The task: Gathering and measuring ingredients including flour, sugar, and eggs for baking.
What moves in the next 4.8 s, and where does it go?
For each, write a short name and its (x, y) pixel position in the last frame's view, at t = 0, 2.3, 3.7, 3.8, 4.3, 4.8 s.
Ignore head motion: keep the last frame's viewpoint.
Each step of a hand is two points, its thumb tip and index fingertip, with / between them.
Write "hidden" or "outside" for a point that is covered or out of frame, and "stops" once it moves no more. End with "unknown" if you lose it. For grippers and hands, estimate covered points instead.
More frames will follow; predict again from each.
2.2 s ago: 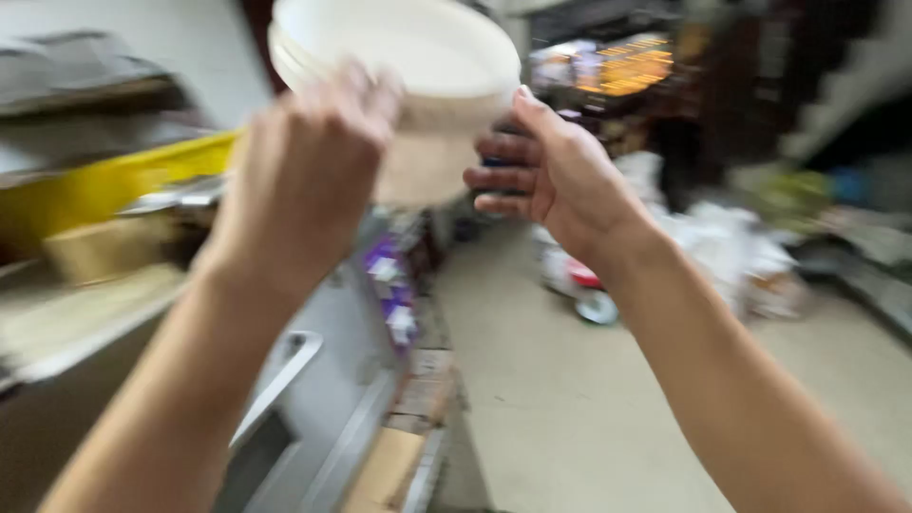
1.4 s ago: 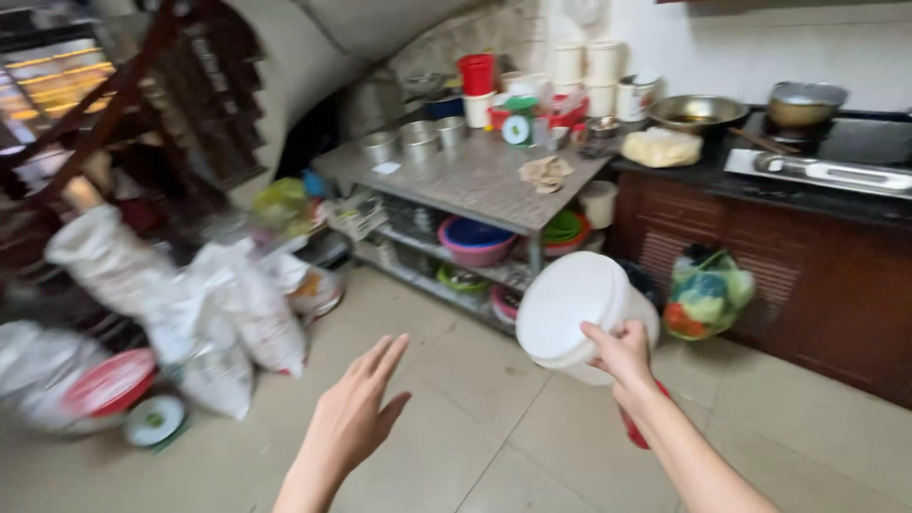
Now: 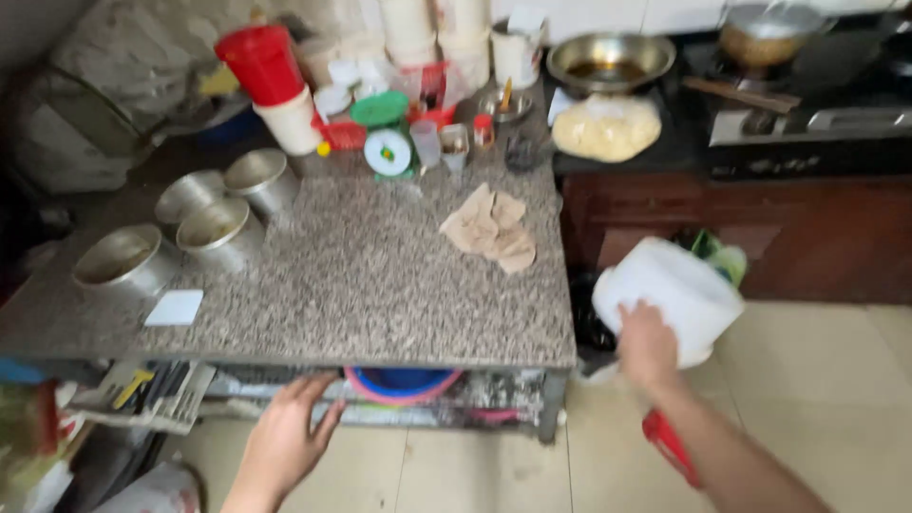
white plastic tub: (670, 299) (554, 161) (410, 126) (403, 123) (405, 151) (405, 151)
small green kitchen scale: (386, 137) (383, 158) (437, 231) stops
left hand: (341, 405)/(330, 375) (363, 163)/(360, 151) (390, 273)/(370, 260) (399, 276)/(380, 262) (415, 298)/(392, 279) (409, 297)/(385, 278)
right hand: (623, 333)/(616, 304) (626, 187)/(624, 201) (475, 136)/(475, 147) (468, 135)/(465, 146) (491, 167)/(491, 179) (447, 200)/(449, 188)

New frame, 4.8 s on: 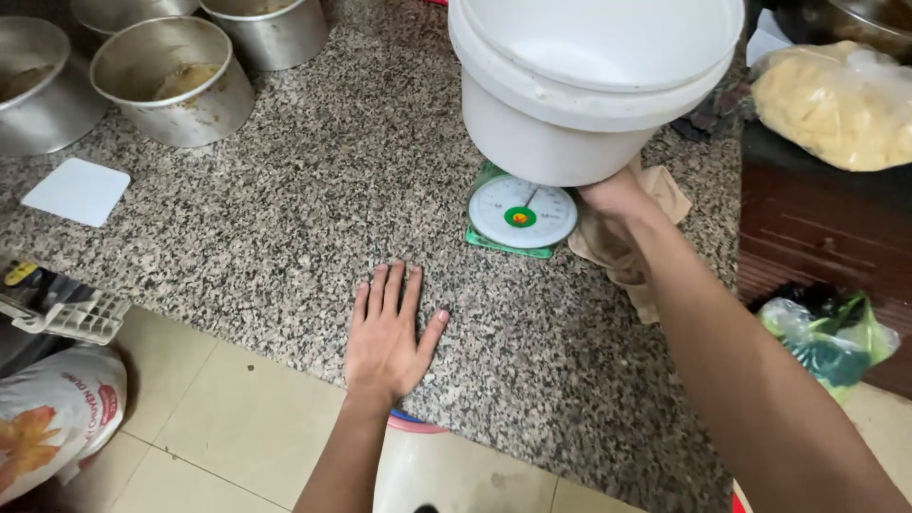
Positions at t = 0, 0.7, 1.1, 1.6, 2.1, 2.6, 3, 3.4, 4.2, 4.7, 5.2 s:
left hand: (443, 314)/(412, 265) (435, 307)/(410, 263) (437, 306)/(411, 260) (437, 303)/(411, 259) (438, 304)/(412, 260) (430, 293)/(398, 262) outside unknown
right hand: (553, 165)/(559, 142) (564, 162)/(561, 173) (552, 163)/(544, 162) (546, 154)/(540, 143) (553, 157)/(549, 154) (551, 269)/(568, 237) (226, 373)/(181, 383) unknown

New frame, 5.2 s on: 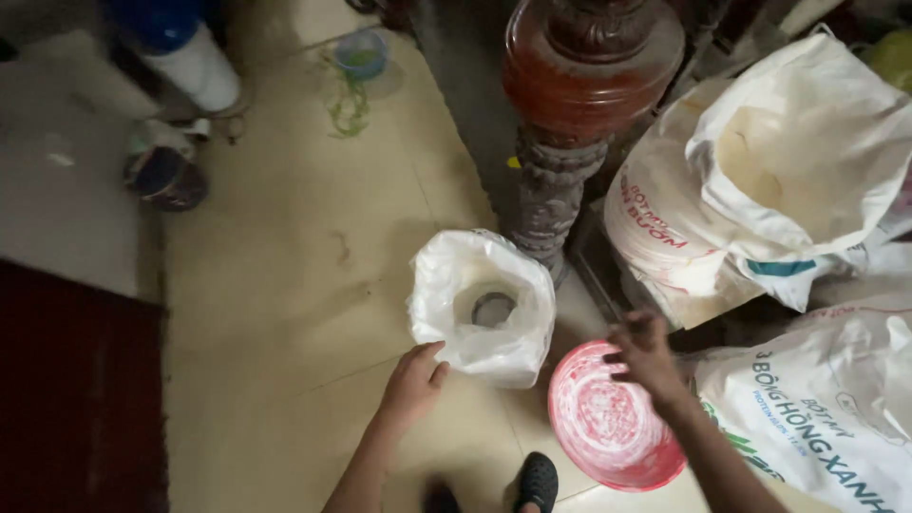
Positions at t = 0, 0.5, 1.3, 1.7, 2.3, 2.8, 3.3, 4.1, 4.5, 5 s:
small steel scooping bowl: (493, 308) (493, 308) (512, 326) (516, 323) (499, 321) (497, 293) (457, 286) (825, 398) outside outside
left hand: (446, 366)/(442, 344) (474, 341)/(473, 334) (507, 310)/(505, 307) (506, 320)/(512, 309) (484, 318)/(490, 312) (476, 283)/(481, 273) (431, 284)/(437, 280) (772, 398)/(773, 389) outside outside
right hand: (618, 331)/(636, 318) (515, 344)/(564, 350) (537, 339)/(577, 324) (530, 338)/(568, 321) (525, 335)/(564, 319) (511, 306)/(567, 300) (529, 330)/(587, 319) outside unknown

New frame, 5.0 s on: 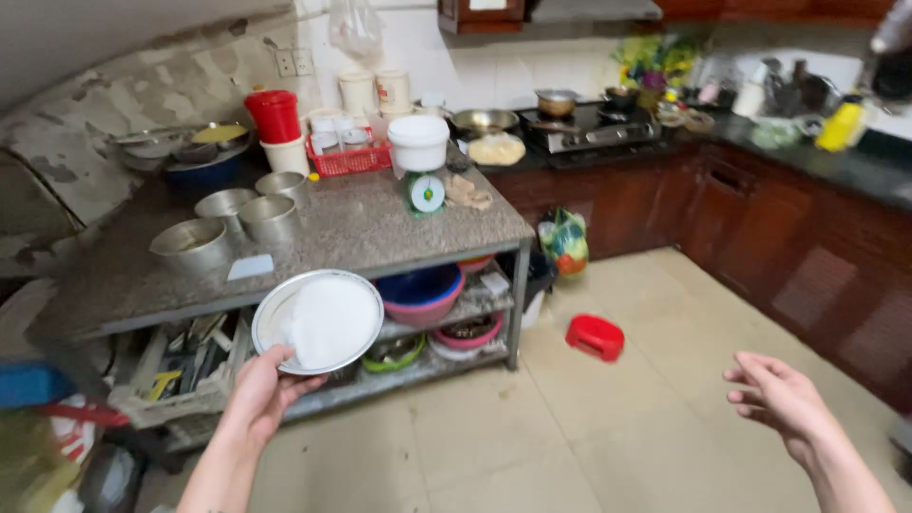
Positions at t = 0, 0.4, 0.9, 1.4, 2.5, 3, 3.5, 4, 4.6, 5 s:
small steel scooping bowl: (318, 322) (337, 235) (374, 143) (396, 112) stops
left hand: (289, 349)/(304, 346) (320, 253)/(326, 256) (360, 147)/(361, 153) (383, 113)/(376, 109) (380, 114)/(369, 106) (383, 113)/(370, 98) stops
right hand: (744, 354)/(738, 361) (589, 202)/(585, 208) (530, 148)/(527, 153) (465, 132)/(461, 135) (457, 135)/(452, 135) stops

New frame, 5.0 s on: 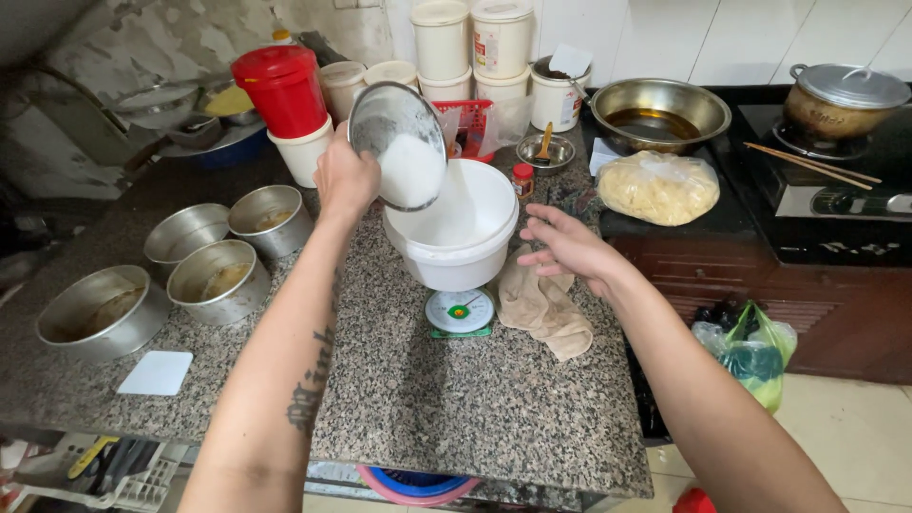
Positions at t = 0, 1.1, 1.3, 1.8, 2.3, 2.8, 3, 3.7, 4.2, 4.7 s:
small steel scooping bowl: (398, 147) (394, 148) (394, 151) (394, 149) (276, 288) outside outside (378, 180) (410, 161) (401, 149)
left hand: (362, 155)/(356, 116) (357, 159)/(351, 121) (358, 158)/(351, 125) (356, 166)/(360, 151) (235, 327)/(242, 311) outside outside (338, 209)/(319, 159) (377, 172)/(364, 139) (367, 163)/(362, 134)
right hand: (532, 224)/(531, 209) (534, 225)/(532, 208) (532, 224)/(529, 208) (535, 213)/(533, 203) (438, 218)/(439, 210) (232, 416)/(229, 401) (254, 424)/(251, 409) (595, 250)/(584, 247) (606, 234)/(596, 233) (591, 232)/(581, 232)

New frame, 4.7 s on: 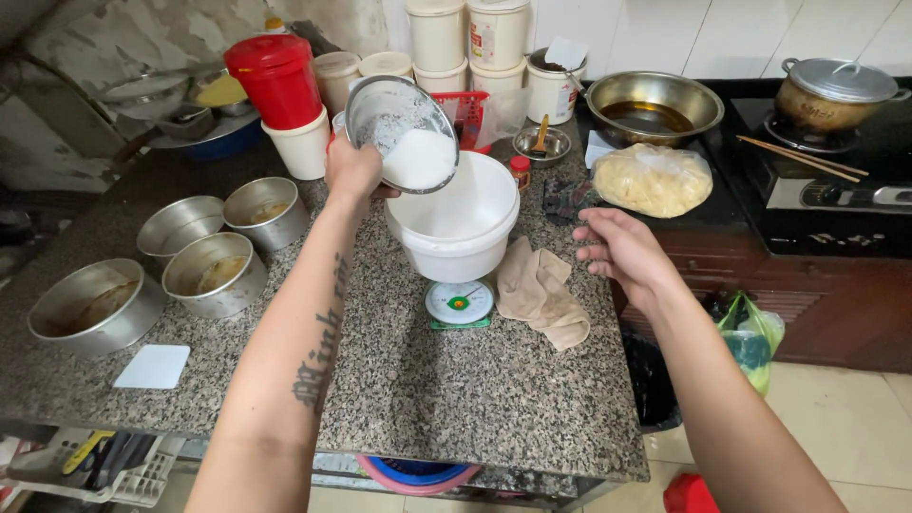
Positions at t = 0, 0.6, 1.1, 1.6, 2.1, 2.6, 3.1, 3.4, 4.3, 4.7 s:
small steel scooping bowl: (402, 134) (400, 142) (374, 148) outside hidden hidden hidden hidden hidden hidden
left hand: (368, 148)/(363, 120) (369, 152)/(357, 121) (345, 178)/(347, 156) outside unknown
right hand: (591, 216)/(581, 217) (587, 216)/(576, 215) (558, 225)/(546, 224) (348, 350)/(336, 351) outside unknown

